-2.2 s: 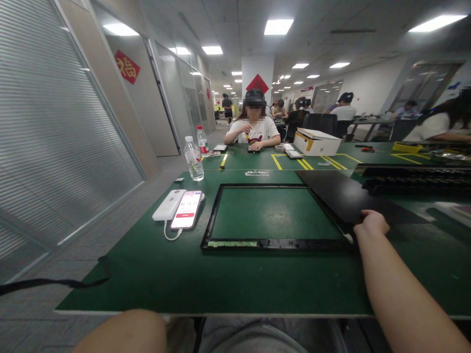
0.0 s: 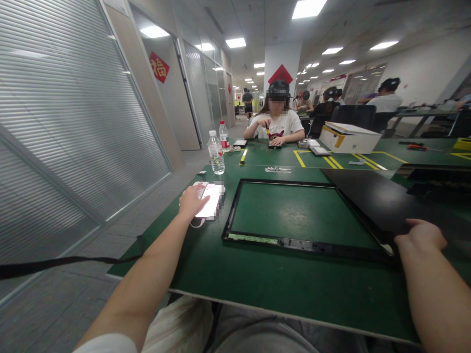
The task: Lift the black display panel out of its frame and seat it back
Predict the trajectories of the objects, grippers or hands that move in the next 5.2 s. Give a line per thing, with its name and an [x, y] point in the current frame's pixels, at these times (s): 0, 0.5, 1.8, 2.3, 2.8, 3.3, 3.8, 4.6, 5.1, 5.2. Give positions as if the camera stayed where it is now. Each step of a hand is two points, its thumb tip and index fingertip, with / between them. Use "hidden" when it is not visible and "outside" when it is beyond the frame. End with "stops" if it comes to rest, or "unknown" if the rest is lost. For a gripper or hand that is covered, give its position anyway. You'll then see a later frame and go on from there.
black display panel: [386, 198] [387, 198] hidden [385, 187] [311, 183] [284, 194] [279, 198] [270, 206] [278, 194] [278, 193]
left hand: [207, 196]/[204, 189] [202, 193]/[204, 188] [206, 190]/[205, 184] [234, 187]/[235, 182] [217, 176]/[233, 179] [221, 188]/[230, 176] [228, 196]/[225, 183] [214, 209]/[209, 199] [230, 197]/[229, 186] [230, 195]/[230, 184]

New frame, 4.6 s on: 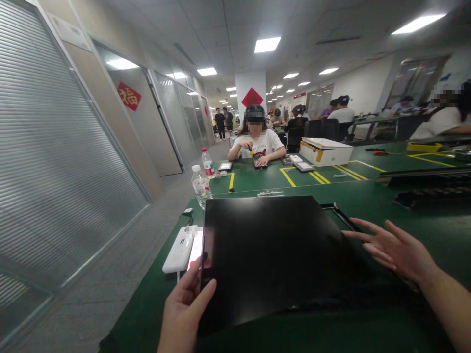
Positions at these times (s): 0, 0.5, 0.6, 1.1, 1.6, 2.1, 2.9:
black display panel: [276, 250] [283, 234] [282, 233] [291, 237] [295, 242] [295, 242] [299, 243]
left hand: [213, 277]/[203, 256] [230, 255]/[226, 237] [229, 251]/[226, 233] [236, 247]/[227, 241] [243, 252]/[236, 246] [246, 253]/[237, 247] [250, 256]/[240, 250]
right hand: [376, 220]/[351, 219] [377, 216]/[354, 219] [376, 215]/[354, 219] [373, 218]/[356, 221] [371, 217]/[357, 221] [366, 218]/[355, 221] [359, 223]/[355, 226]

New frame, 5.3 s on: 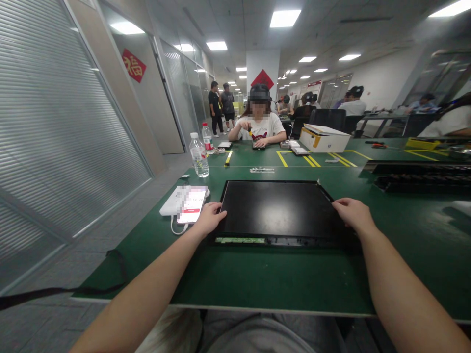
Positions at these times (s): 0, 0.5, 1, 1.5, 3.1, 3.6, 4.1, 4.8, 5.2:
left hand: [225, 212]/[226, 207] [226, 213]/[229, 209] [226, 213]/[230, 210] [227, 213]/[230, 210] [226, 214]/[228, 210] [225, 213]/[226, 208] [225, 214]/[226, 208] [231, 230]/[235, 214] [231, 236]/[239, 221]

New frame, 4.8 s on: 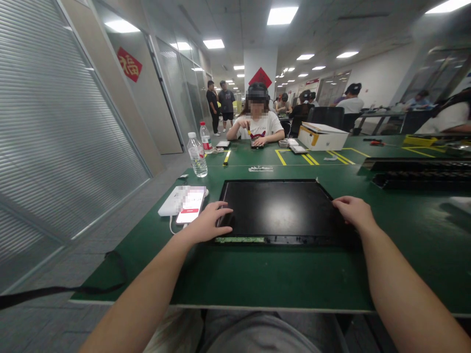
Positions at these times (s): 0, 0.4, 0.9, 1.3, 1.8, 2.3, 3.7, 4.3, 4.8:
left hand: [230, 229]/[234, 213] [230, 235]/[238, 221] [225, 215]/[227, 209] [218, 215]/[226, 210] [218, 217]/[227, 210] [221, 216]/[223, 195] [226, 210]/[226, 204] stops

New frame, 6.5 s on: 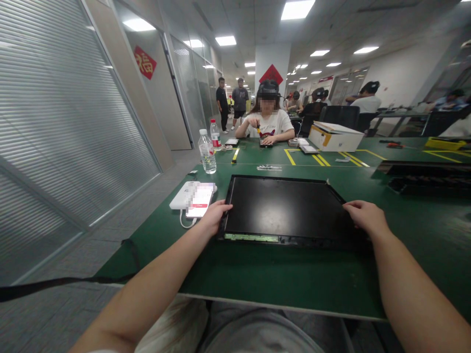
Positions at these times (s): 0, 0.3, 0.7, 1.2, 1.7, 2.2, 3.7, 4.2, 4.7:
black display panel: [284, 206] [285, 205] [285, 205] [286, 206] [287, 208] [287, 209] [298, 194] [322, 183] [376, 184]
left hand: [235, 207]/[233, 202] [234, 208]/[234, 201] [235, 205]/[233, 201] [235, 199]/[226, 193] [237, 205]/[235, 199] [240, 209]/[236, 201] [218, 191]/[219, 184] [223, 189]/[230, 187] [238, 219]/[241, 207]

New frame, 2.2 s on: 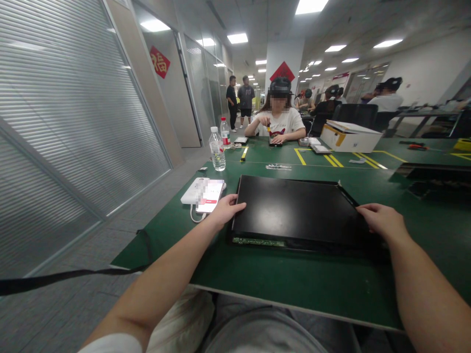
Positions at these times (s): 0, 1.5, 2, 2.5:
black display panel: [297, 209] [310, 194] [335, 184] [396, 187]
left hand: [249, 206]/[245, 198] [229, 188]/[229, 181] [233, 186]/[239, 185] [246, 217]/[249, 205]

